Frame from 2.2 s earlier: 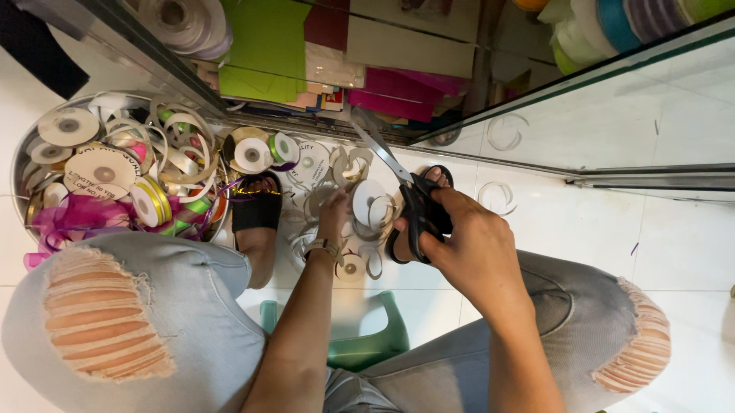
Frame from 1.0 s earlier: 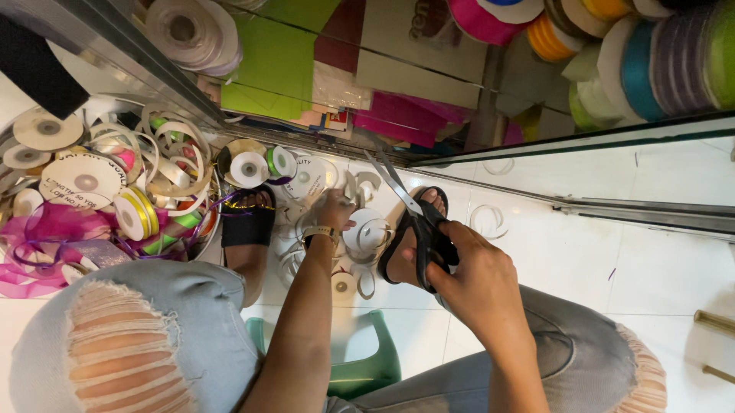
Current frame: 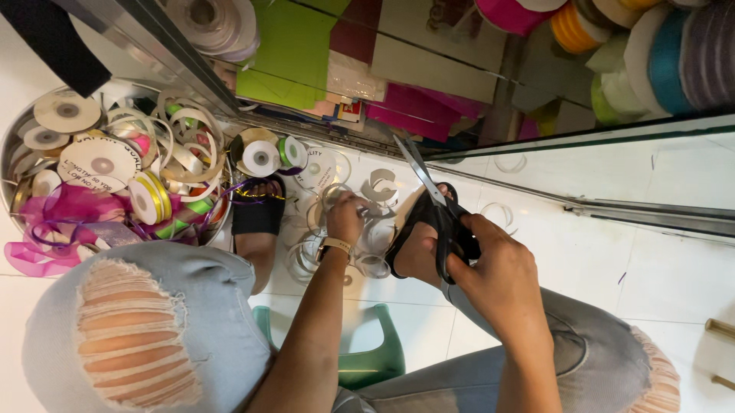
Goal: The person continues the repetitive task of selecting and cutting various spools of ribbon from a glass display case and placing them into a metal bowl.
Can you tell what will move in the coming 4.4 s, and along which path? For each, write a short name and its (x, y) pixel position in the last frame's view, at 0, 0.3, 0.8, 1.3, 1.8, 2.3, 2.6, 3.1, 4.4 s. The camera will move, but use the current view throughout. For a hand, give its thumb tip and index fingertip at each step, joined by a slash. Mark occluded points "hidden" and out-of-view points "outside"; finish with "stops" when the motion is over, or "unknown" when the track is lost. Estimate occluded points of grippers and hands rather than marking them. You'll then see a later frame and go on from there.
black-handled scissors: (439, 202) (437, 205) (439, 206) (442, 206) (442, 205) (456, 195) (482, 203) (529, 260) (566, 254)
small plain white ribbon spool: hidden hidden hidden hidden (402, 199) (399, 196) (424, 217) (474, 269) (455, 245)
left hand: (362, 214)/(367, 208) (317, 188)/(297, 183) (391, 202)/(388, 179) (394, 217)/(388, 190) (406, 217)/(399, 212) (391, 201)/(397, 192) (407, 228)/(425, 219) (451, 274)/(484, 270) (439, 249)/(414, 220)
right hand: (432, 245)/(458, 237) (433, 248)/(458, 238) (443, 252)/(459, 230) (434, 246)/(460, 236) (436, 244)/(461, 234) (463, 249)/(470, 215) (439, 236)/(469, 215) (464, 274)/(508, 262) (484, 266)/(525, 250)

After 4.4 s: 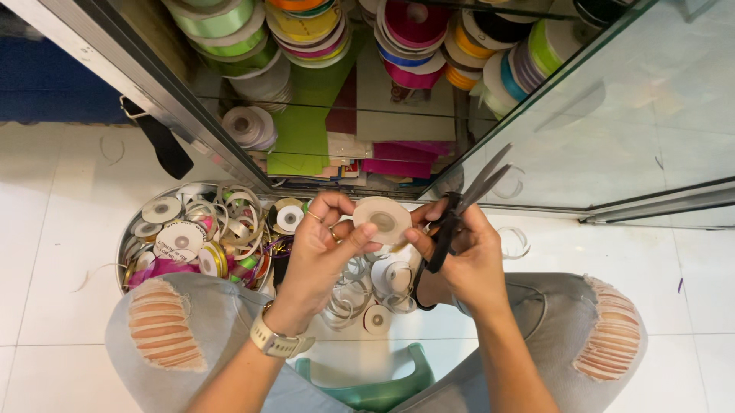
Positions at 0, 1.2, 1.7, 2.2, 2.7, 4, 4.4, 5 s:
black-handled scissors: (455, 212) (432, 219) (447, 216) (430, 221) (428, 229) (415, 221) (424, 212) (448, 199)
small plain white ribbon spool: (381, 221) (371, 209) (379, 213) (391, 217) (387, 218) (382, 217) (378, 213) (383, 219)
left hand: (371, 226)/(354, 212) (363, 220)/(351, 198) (372, 222)/(356, 203) (406, 246)/(386, 185) (395, 238)/(370, 178) (387, 221)/(377, 191) (363, 209)/(381, 194) (372, 231)/(384, 184)
right hand: (403, 232)/(430, 216) (392, 240)/(413, 235) (404, 229)/(429, 224) (406, 239)/(420, 231) (410, 241)/(421, 236) (405, 247)/(416, 235) (395, 235)/(410, 226) (400, 228)/(414, 216)

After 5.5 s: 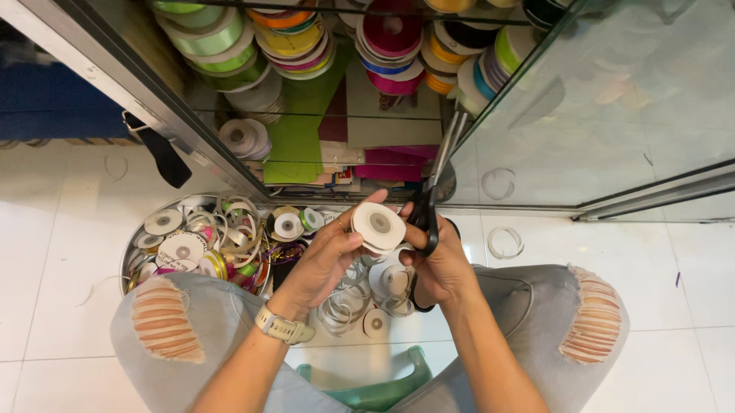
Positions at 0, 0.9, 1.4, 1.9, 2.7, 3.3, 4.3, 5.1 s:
black-handled scissors: (431, 193) (438, 187) (446, 181) (446, 185) (391, 182) (400, 208) (395, 215) (453, 209)
small plain white ribbon spool: (378, 226) (390, 128) outside outside hidden hidden hidden outside
Japan Quality spool of pale green ribbon: hidden (349, 233) (349, 233) (349, 233) (349, 233) (349, 233) (317, 209) (364, 262)
left hand: (361, 238)/(380, 194) (371, 148)/(353, 112) outside outside (290, 214)/(282, 209) (321, 237)/(321, 245) (333, 227)/(327, 237) (329, 213)/(334, 203)
right hand: (393, 222)/(402, 212) (407, 209)/(409, 203) (415, 211)/(412, 208) (416, 211)/(412, 208) (357, 216)/(372, 198) (368, 238)/(380, 230) (370, 247)/(382, 238) (413, 256)/(431, 233)

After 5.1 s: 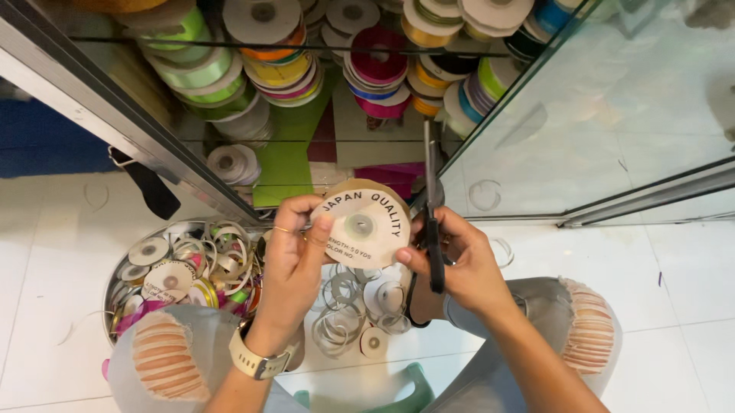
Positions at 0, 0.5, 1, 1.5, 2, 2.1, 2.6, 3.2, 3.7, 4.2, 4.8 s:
black-handled scissors: (433, 209) (450, 203) (423, 227) (401, 240) (380, 261) (376, 266) (380, 256) (380, 249) (391, 247) (388, 247) (386, 258)
Japan Quality spool of pale green ribbon: (361, 226) (358, 229) (363, 218) (321, 229) (288, 222) (287, 220) (296, 234) (270, 247) (291, 259) (283, 264) (302, 260)
left hand: (318, 216)/(323, 207) (336, 218)/(341, 204) (322, 227)/(329, 226) (308, 212)/(291, 184) (284, 206)/(274, 184) (284, 205)/(273, 182) (321, 218)/(292, 188) (327, 220)/(287, 186) (330, 221)/(319, 191) (311, 218)/(312, 199) (277, 216)/(282, 202)
right hand: (397, 254)/(413, 232) (414, 248)/(416, 235) (399, 278)/(404, 255) (385, 288)/(395, 270) (371, 308)/(379, 307) (367, 311)/(375, 310) (364, 303)/(371, 297) (365, 298)/(378, 292) (374, 297)/(385, 284) (369, 297)/(385, 293) (364, 310)/(379, 271)

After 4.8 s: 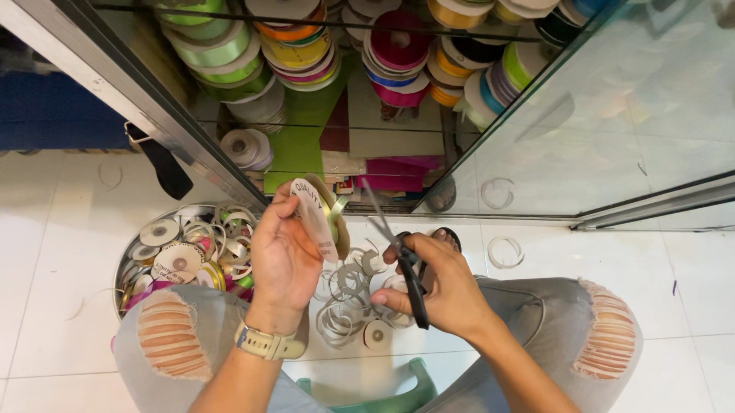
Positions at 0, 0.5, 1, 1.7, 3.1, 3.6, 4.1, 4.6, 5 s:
black-handled scissors: (399, 247) (443, 237) (412, 243) (372, 271) (388, 257) (388, 255) (390, 256) (399, 244) (399, 269)
Japan Quality spool of pale green ribbon: (320, 219) (364, 237) (349, 225) (302, 199) (336, 220) (334, 221) (333, 225) (339, 233) (319, 255)
left hand: (290, 201)/(296, 187) (344, 217)/(353, 202) (330, 206)/(335, 190) (276, 190)/(269, 172) (314, 202)/(317, 187) (317, 201)/(327, 185) (321, 206)/(335, 193) (325, 214)/(337, 199) (307, 218)/(317, 223)
right hand: (374, 297)/(390, 259) (399, 270)/(413, 249) (389, 286)/(397, 273) (369, 314)/(379, 329) (367, 298)/(387, 290) (370, 299)/(385, 295) (374, 305)/(388, 293) (382, 289)/(396, 289) (380, 327)/(389, 308)

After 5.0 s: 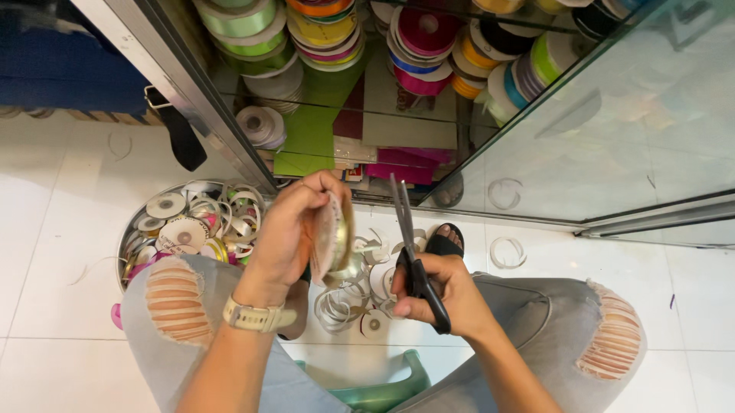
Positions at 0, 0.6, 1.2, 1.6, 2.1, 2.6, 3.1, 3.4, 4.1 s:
black-handled scissors: (411, 256) (401, 251) (390, 250) (393, 241) (398, 239) (397, 238) (408, 232) (412, 228) (415, 229)
Japan Quality spool of pale green ribbon: (333, 235) (338, 240) (332, 213) (344, 209) (354, 199) (352, 197) (363, 181) (368, 179) (371, 190)
left hand: (324, 197)/(334, 203) (333, 202)/(347, 212) (312, 183)/(328, 184) (325, 180)/(335, 173) (325, 180)/(330, 169) (322, 175)/(331, 164) (361, 189)/(329, 145) (357, 191)/(351, 168) (355, 191)/(353, 163)
right hand: (388, 311)/(397, 294) (378, 293)/(388, 279) (365, 299)/(411, 284) (368, 283)/(414, 271) (369, 280)/(417, 263) (381, 278)/(401, 267) (386, 275)/(399, 273) (389, 272)/(400, 265) (397, 270)/(410, 269)

